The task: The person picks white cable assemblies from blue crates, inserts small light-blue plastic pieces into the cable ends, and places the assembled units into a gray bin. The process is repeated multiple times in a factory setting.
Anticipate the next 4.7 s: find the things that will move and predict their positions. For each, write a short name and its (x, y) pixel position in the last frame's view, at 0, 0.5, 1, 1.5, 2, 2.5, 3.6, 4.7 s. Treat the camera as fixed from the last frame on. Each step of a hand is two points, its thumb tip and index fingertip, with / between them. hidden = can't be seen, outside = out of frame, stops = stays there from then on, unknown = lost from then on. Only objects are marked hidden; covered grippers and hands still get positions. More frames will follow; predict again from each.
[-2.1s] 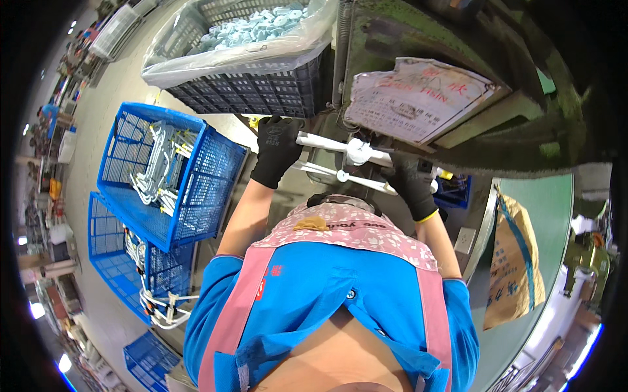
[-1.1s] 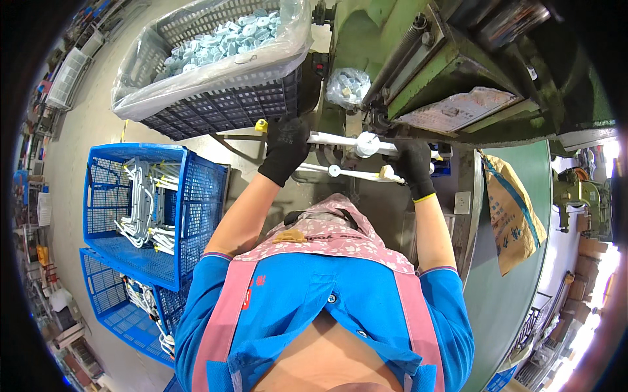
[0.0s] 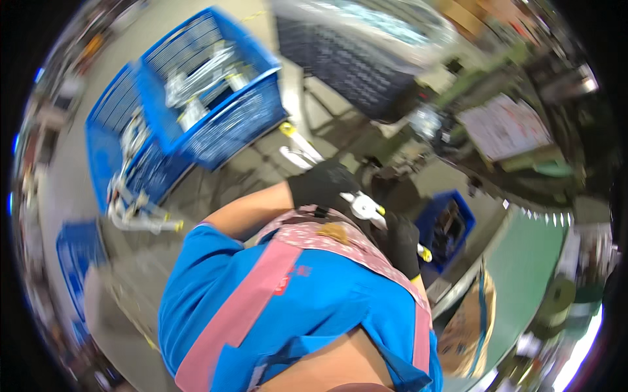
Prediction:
white tube folding frame with round hinges: (353, 198) (278, 261) (119, 277) (126, 346) (161, 359) (173, 338) stops
left hand: (341, 199)/(355, 191) (312, 247)/(311, 247) (167, 302)/(160, 296) (169, 347)/(162, 338) (184, 349)/(183, 346) (210, 334)/(206, 335) (140, 237)/(134, 230) (152, 151)/(151, 155)
right hand: (375, 229)/(385, 220) (362, 260)/(348, 243) (200, 263)/(185, 258) (127, 333)/(125, 333) (128, 298)/(118, 298) (199, 238)/(192, 231) (234, 187)/(237, 181) (198, 188)/(206, 187)

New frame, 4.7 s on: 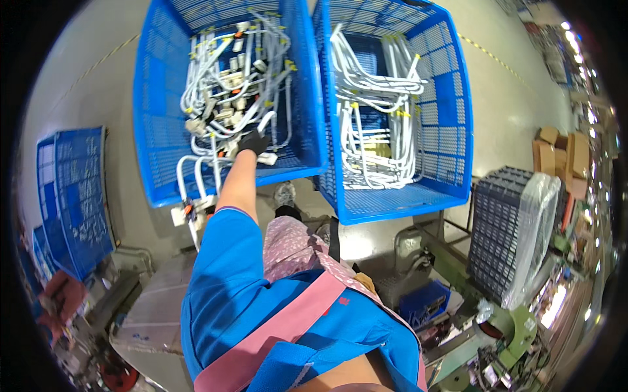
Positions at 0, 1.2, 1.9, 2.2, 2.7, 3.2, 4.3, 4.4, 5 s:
white U-shaped tube with black and orange clip: (253, 122) (287, 244) (311, 246) (297, 260) (282, 318) (359, 383) (431, 343) (434, 341) (446, 319)
plain white U-shaped tube with yellow tips: hidden (378, 170) (389, 170) (421, 186) (455, 277) (415, 308) (415, 336) (419, 335) (444, 315)
left hand: (269, 138)/(259, 133) (292, 285)/(289, 285) (318, 283)/(306, 280) (294, 292)/(287, 284) (280, 329)/(274, 318) (358, 383)/(367, 382) (441, 351)/(444, 348) (447, 347)/(450, 344) (504, 256)/(508, 254)
right hand: (369, 292)/(369, 286) (361, 194)/(363, 185) (369, 194)/(374, 195) (399, 193)/(404, 190) (467, 301)/(471, 300) (456, 334)/(460, 333) (406, 356)/(409, 355) (409, 354)/(412, 354) (431, 343)/(433, 341)

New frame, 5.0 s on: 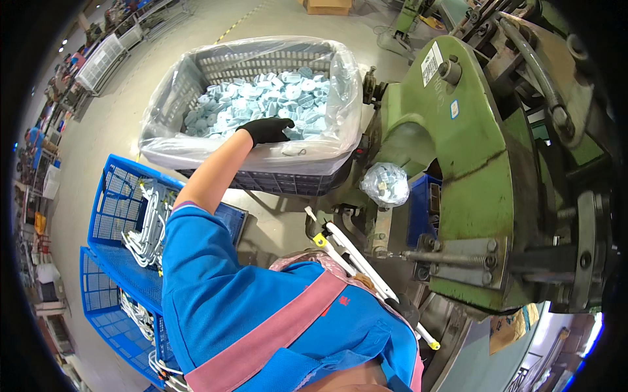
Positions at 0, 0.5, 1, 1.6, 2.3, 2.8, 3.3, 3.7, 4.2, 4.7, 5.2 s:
white U-shaped tube with black and orange clip: (361, 267) (355, 262) (358, 262) (381, 281) (393, 298) (391, 293) (387, 286) (387, 283) (386, 281) (374, 259) (372, 246)
plain white U-shaped tube with yellow tips: (347, 269) (338, 258) (341, 258) (365, 279) (378, 300) (375, 294) (369, 290) (369, 288) (365, 285) (359, 276) (366, 260)
light-blue round plastic hinge piece: hidden hidden (311, 112) (394, 240) (408, 273) (401, 267) (394, 262) (391, 254) stops
left hand: (284, 140)/(292, 127) (307, 133)/(307, 125) (305, 105)/(304, 102) (379, 236)/(381, 214) (391, 262)/(400, 253) (387, 260)/(400, 257) (367, 249)/(377, 239) (374, 249)/(380, 229) (349, 241)/(349, 223) (314, 246)/(309, 232) (324, 229)/(321, 216)
right hand: (385, 308)/(386, 301) (375, 298)/(377, 291) (374, 304)/(377, 297) (405, 306)/(405, 300) (417, 315)/(413, 310) (412, 312)/(410, 307) (405, 307)/(404, 302) (406, 304)/(404, 299) (406, 300)/(404, 294) (406, 280)/(403, 269) (415, 271)/(413, 262)

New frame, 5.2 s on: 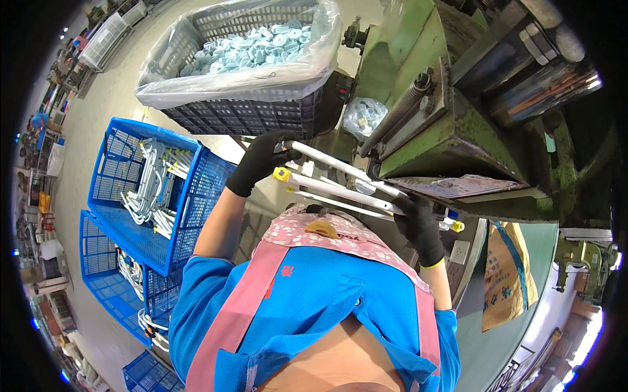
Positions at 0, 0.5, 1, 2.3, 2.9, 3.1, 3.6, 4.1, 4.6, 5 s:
plain white U-shaped tube with yellow tips: (343, 196) (343, 202) (334, 208) (350, 172) (358, 171) (362, 168) (359, 172) (361, 169) stops
light-blue round plastic hinge piece: hidden hidden hidden hidden hidden hidden (289, 170) (315, 185) (361, 177) (372, 178)
left hand: (297, 156)/(296, 145) (295, 155)/(300, 150) (294, 150)/(299, 148) (292, 156)/(297, 150) (292, 158)/(295, 154) (291, 157)/(295, 155) (305, 172)/(314, 161) (318, 201)/(327, 176) (364, 192)/(365, 158) (373, 192)/(375, 166)
right hand: (398, 213)/(395, 202) (389, 216)/(388, 197) (379, 227)/(379, 210) (384, 196)/(386, 186) (384, 223)/(387, 197) (377, 222)/(384, 196) (378, 218)/(402, 186) (375, 217)/(396, 190) stops

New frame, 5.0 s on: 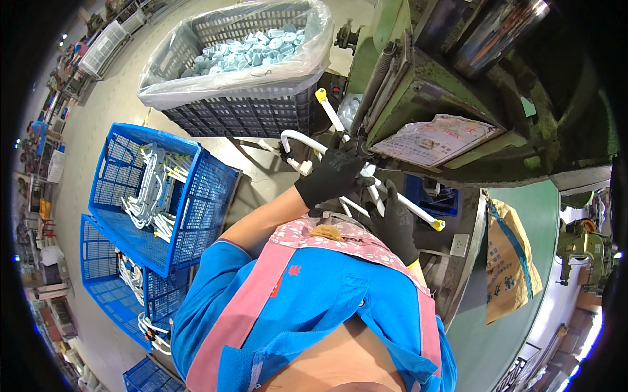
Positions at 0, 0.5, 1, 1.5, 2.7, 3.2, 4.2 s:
white U-shaped tube with black and orange clip: (348, 167) (348, 168) (350, 168) (353, 182) (349, 181) (349, 183) (364, 232)
plain white U-shaped tube with yellow tips: (359, 162) (358, 162) (355, 163) (351, 174) (348, 174) (345, 173) (355, 239)
left hand: (368, 183)/(369, 158) (372, 183)/(374, 149) (370, 186)/(370, 156) (312, 150)/(320, 136) (315, 155)/(324, 143) (309, 161)/(321, 139) (282, 196)/(285, 192)
right hand: (374, 212)/(390, 180) (370, 209)/(392, 178) (372, 207)/(389, 177) (387, 202)/(393, 179) (391, 193)/(400, 191) (395, 198)/(405, 187) (413, 252)/(418, 244)

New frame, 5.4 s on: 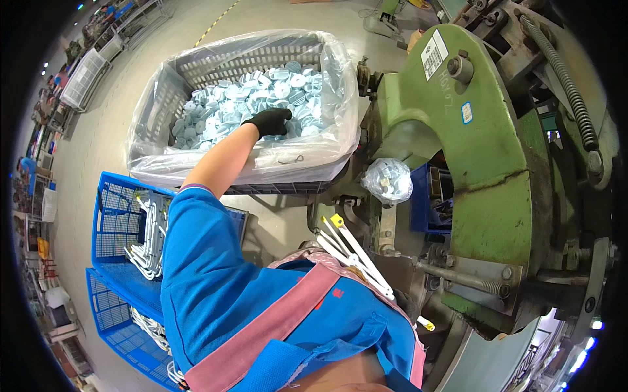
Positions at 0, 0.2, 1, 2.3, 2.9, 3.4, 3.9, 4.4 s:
white U-shaped tube with black and orange clip: (361, 269) (357, 268) (353, 262) (373, 271) (386, 281) (389, 271) (380, 250) (383, 245)
plain white U-shaped tube with yellow tips: (361, 255) (359, 252) (351, 246) (359, 275) (373, 289) (378, 280) (373, 263) (376, 258)
light-blue round plastic hinge piece: hidden hidden (290, 117) (386, 255) (402, 244) stops
left hand: (283, 132)/(288, 121) (280, 132)/(281, 127) (296, 121)/(292, 119) (389, 265)/(393, 236) (396, 251)/(406, 235) (362, 263)/(362, 250) (344, 254)/(341, 244) (346, 247)/(344, 239)
right hand: (387, 301)/(393, 289) (385, 299)/(389, 288) (382, 292)/(387, 281) (391, 291)/(397, 279) (408, 297)/(411, 284) (415, 278)/(415, 266) (416, 259)/(411, 243) (413, 254)/(412, 241)

